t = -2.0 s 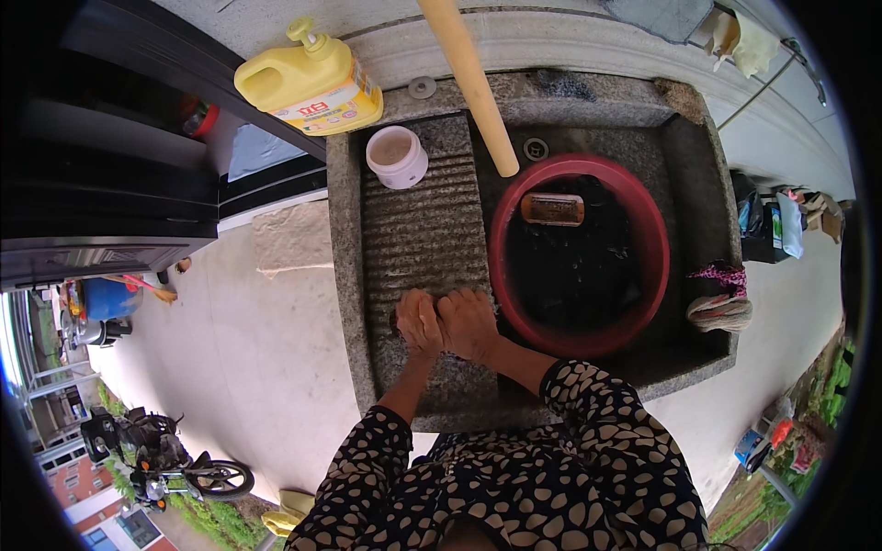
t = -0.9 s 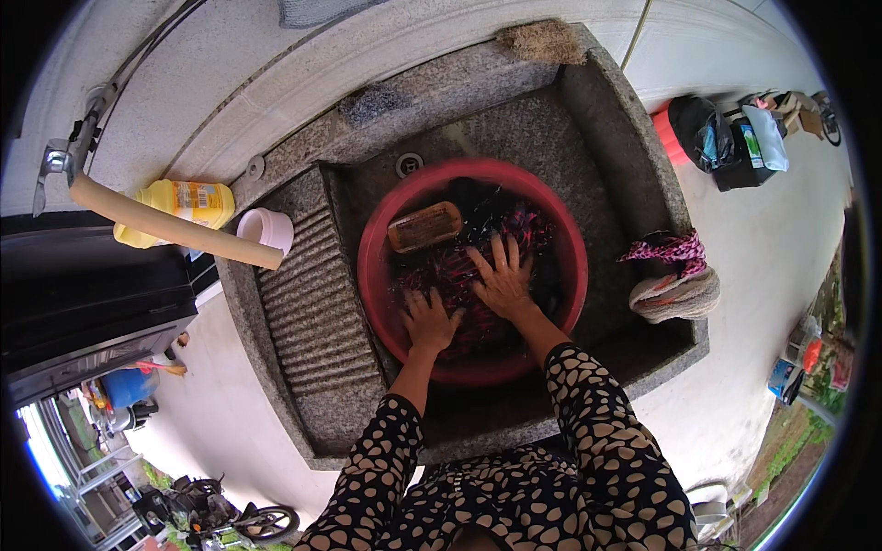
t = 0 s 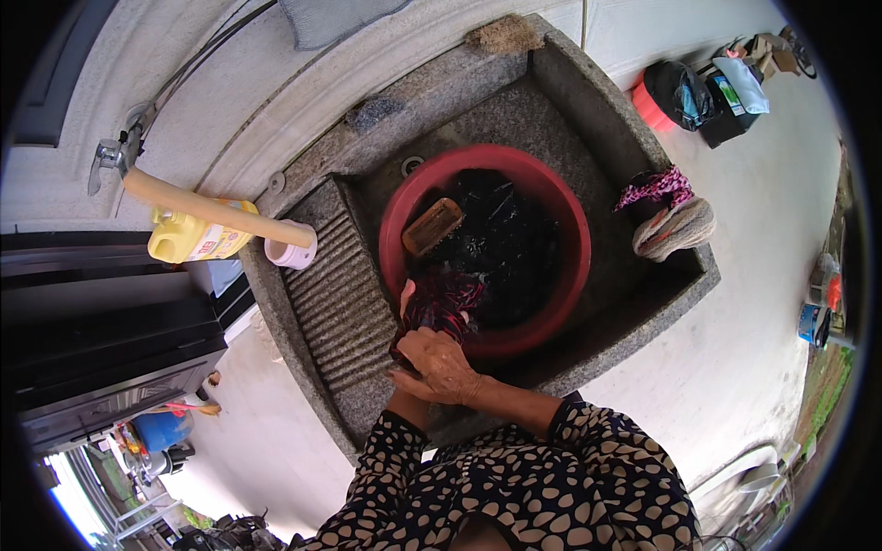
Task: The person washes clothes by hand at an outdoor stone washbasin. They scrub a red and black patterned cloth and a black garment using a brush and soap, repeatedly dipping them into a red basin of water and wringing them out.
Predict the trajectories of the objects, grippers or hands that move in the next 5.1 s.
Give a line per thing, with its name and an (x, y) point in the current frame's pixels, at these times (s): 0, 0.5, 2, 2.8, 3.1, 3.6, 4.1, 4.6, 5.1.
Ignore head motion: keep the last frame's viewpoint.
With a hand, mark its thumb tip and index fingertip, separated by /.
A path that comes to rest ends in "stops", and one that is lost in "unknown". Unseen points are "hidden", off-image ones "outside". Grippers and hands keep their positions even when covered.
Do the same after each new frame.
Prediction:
red and black patterned cloth: (436, 306) (419, 302) (445, 290) (471, 258) (458, 269) (427, 296) (433, 292) (476, 250) (478, 253)
left hand: (398, 311)/(430, 303) (404, 275)/(438, 267) (411, 289)/(430, 288) (432, 269)/(436, 267) (459, 303)/(449, 288) (402, 282)/(433, 271) (413, 268)/(442, 253) (440, 276)/(414, 264) (445, 309)/(434, 293)
right hand: (395, 376)/(405, 357) (403, 256)/(424, 263) (414, 346)/(417, 328) (519, 209)/(533, 207) (489, 263)/(477, 241) (400, 348)/(397, 321) (407, 258)/(423, 252) (504, 204)/(517, 175) (499, 273)/(490, 254)

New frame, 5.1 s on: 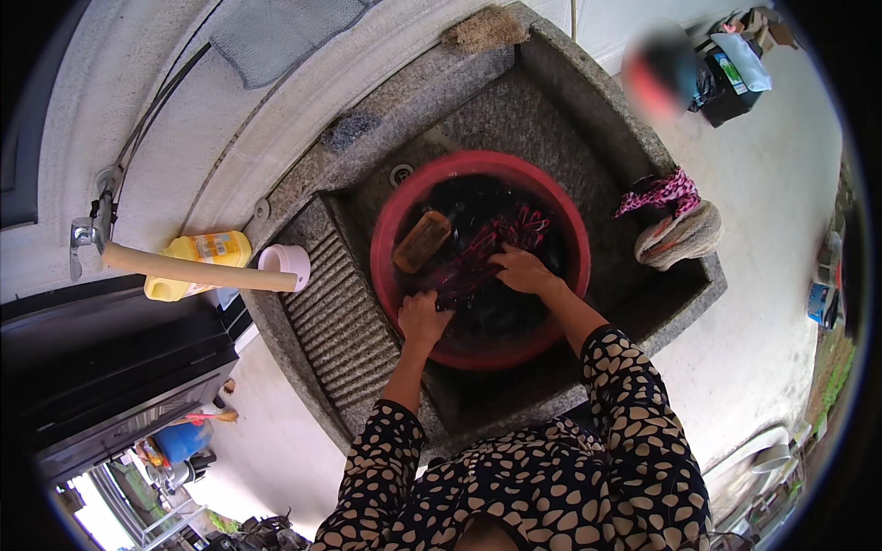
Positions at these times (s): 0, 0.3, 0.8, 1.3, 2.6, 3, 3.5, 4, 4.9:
red and black patterned cloth: (480, 259) (466, 296) (463, 286) (469, 264) (386, 297) (463, 271) (473, 282) (423, 365) (449, 319)
left hand: (448, 318)/(436, 301) (417, 317)/(416, 311) (375, 296)/(356, 283) (455, 325)/(446, 286) (402, 270)/(435, 259) (443, 289)/(419, 276) (448, 285)/(440, 280) (413, 330)/(428, 316) (432, 335)/(454, 302)
right hand: (501, 280)/(492, 259) (524, 309)/(513, 286) (566, 233)/(543, 213) (487, 292)/(461, 265) (388, 286)/(401, 280) (509, 250)/(508, 221) (500, 260)/(490, 245) (421, 381)/(407, 386) (423, 280)/(425, 257)

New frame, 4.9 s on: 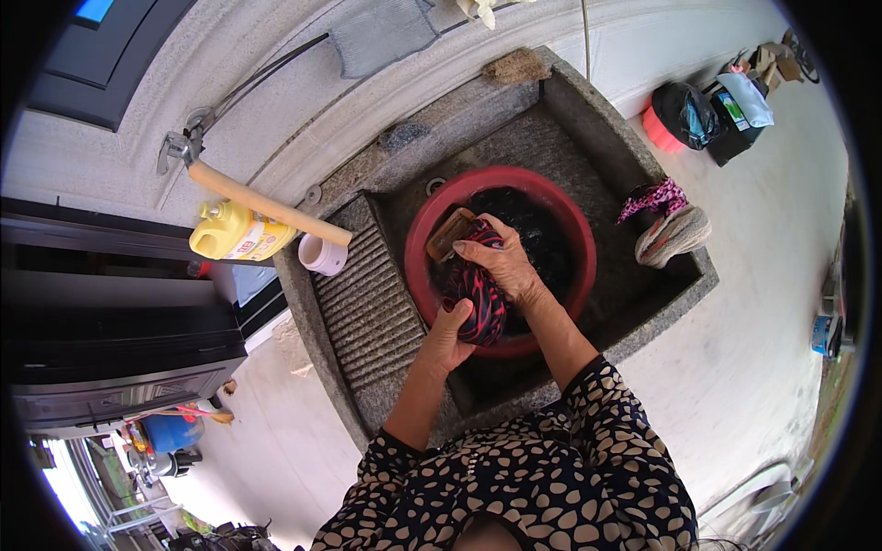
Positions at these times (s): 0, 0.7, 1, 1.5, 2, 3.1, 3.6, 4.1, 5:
red and black patterned cloth: (475, 287) (476, 277) (468, 292) (464, 322) (452, 306) (424, 325) (455, 291) (691, 259) (677, 225)
left hand: (461, 297)/(478, 281) (494, 316)/(462, 272) (412, 282)/(414, 267) (406, 335)/(480, 314) (490, 344)/(472, 307) (453, 359)/(443, 336) (495, 321)/(473, 280) (554, 270)/(554, 265) (689, 236)/(678, 202)
right hand: (459, 246)/(461, 230) (454, 271)/(454, 265) (472, 253)/(474, 243) (461, 267)/(457, 287) (420, 306)/(428, 296) (366, 310)/(389, 302) (428, 282)/(438, 271) (740, 255)/(741, 247) (755, 174)/(742, 168)

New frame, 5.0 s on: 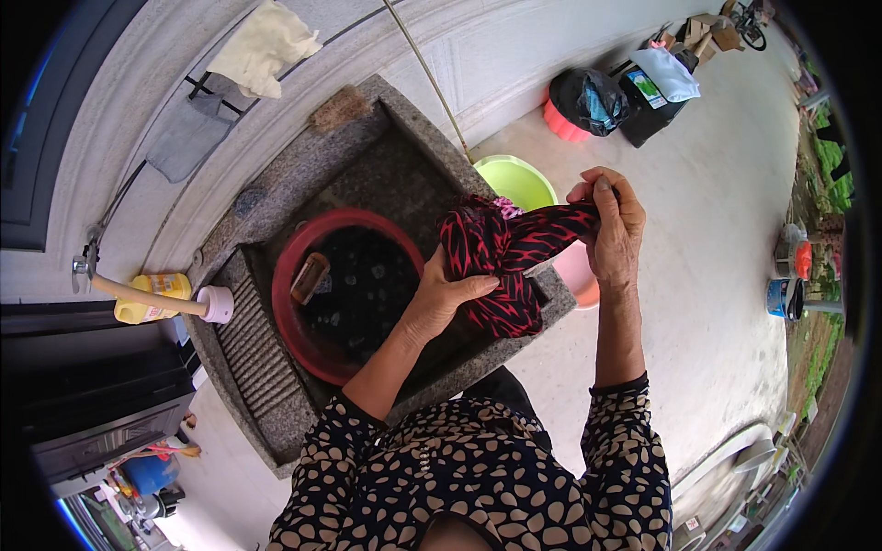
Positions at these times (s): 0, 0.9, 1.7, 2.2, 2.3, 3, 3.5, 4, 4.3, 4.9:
red and black patterned cloth: (503, 255) (495, 232) (503, 231) stops
black garment: (361, 289) (361, 289) (361, 303) (316, 333) (325, 334) (355, 323) (372, 294) (346, 303) (328, 310) (256, 379)
wooden scrub brush: (310, 277) (310, 277) (310, 277) (310, 277) (310, 277) (341, 259) (340, 319) (341, 332) (331, 338) (178, 325)
left hand: (489, 279)/(485, 237) (417, 291)/(395, 260) (339, 339)/(344, 334) (305, 367)/(300, 358) (314, 372)/(309, 366) (342, 343)/(329, 325) (343, 342)/(335, 335) (316, 371)/(300, 376) (310, 383)/(290, 388) (254, 433)/(240, 419)
right hand: (600, 183)/(582, 179) (500, 233)/(496, 220) (392, 322)/(389, 310) (358, 344)/(361, 331) (363, 346)/(366, 328) (352, 275)/(359, 242) (354, 336)/(360, 307) (347, 344)/(346, 328) (342, 349)/(339, 333) (180, 347)/(174, 303)

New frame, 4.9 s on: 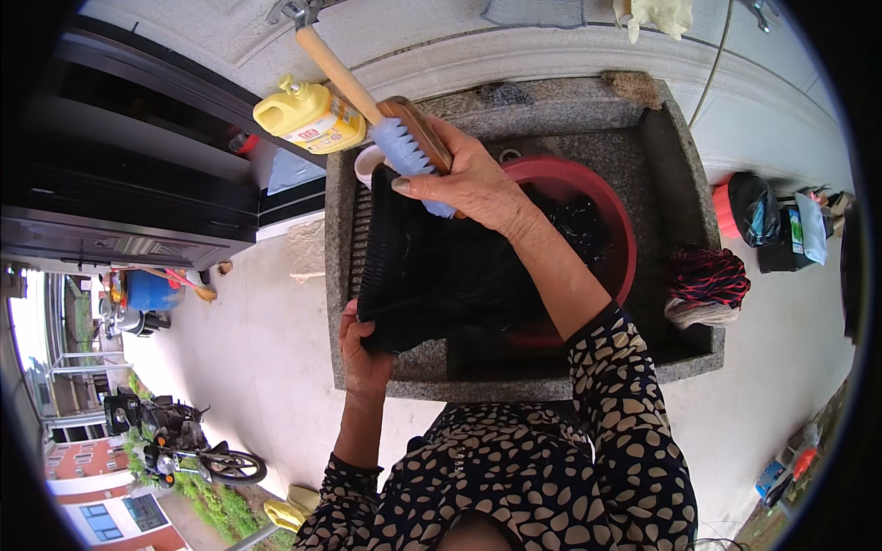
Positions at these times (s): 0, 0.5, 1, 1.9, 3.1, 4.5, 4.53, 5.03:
black garment: (448, 275) (443, 274) (437, 281) (442, 267) (429, 265) (436, 276) (427, 285) (439, 291)
wooden scrub brush: (415, 154) (396, 266) (377, 269) (377, 292) (362, 300) (436, 204) (424, 216) (437, 215)
left hand: (378, 332)/(366, 306) (403, 353)/(409, 336) (411, 360)/(410, 352) (411, 358)/(411, 349) (428, 379)/(422, 351) (408, 316)/(405, 292) (396, 280)/(392, 259) (390, 175)/(392, 156)
right hand: (402, 182)/(409, 129) (410, 287)/(397, 267) (407, 288)/(384, 271) (406, 302)/(387, 282) (390, 308)/(377, 290) (443, 223)/(448, 199) (437, 233)/(439, 208) (433, 247)/(435, 217)

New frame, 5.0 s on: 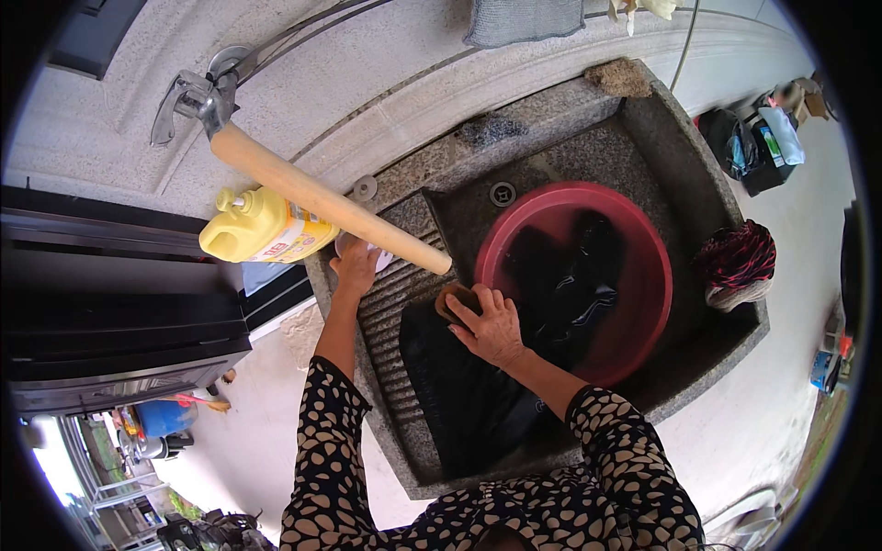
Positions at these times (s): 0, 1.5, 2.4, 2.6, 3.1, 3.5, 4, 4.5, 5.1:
black garment: (482, 375) (476, 380) (466, 390) (459, 394) (463, 393) (475, 385) (483, 377) (496, 387) (485, 370)
wooden scrub brush: (460, 304) (444, 286) (411, 335) (412, 301) (437, 316) (459, 271) (534, 284) (603, 305) (416, 424)
left hand: (375, 256)/(368, 233) (492, 470)/(482, 442) (497, 468)/(488, 450) (490, 461)/(476, 443) (478, 456)/(469, 448) (475, 456)/(465, 466) (456, 428)/(444, 433) (440, 351)/(437, 352) (408, 440)/(407, 441)
right hand: (457, 328)/(450, 298) (448, 315)/(435, 296) (424, 354)/(403, 340) (417, 331)/(407, 311) (443, 343)/(435, 322) (449, 301)/(446, 279) (528, 288)/(533, 261) (606, 309)/(589, 275) (422, 426)/(400, 413)

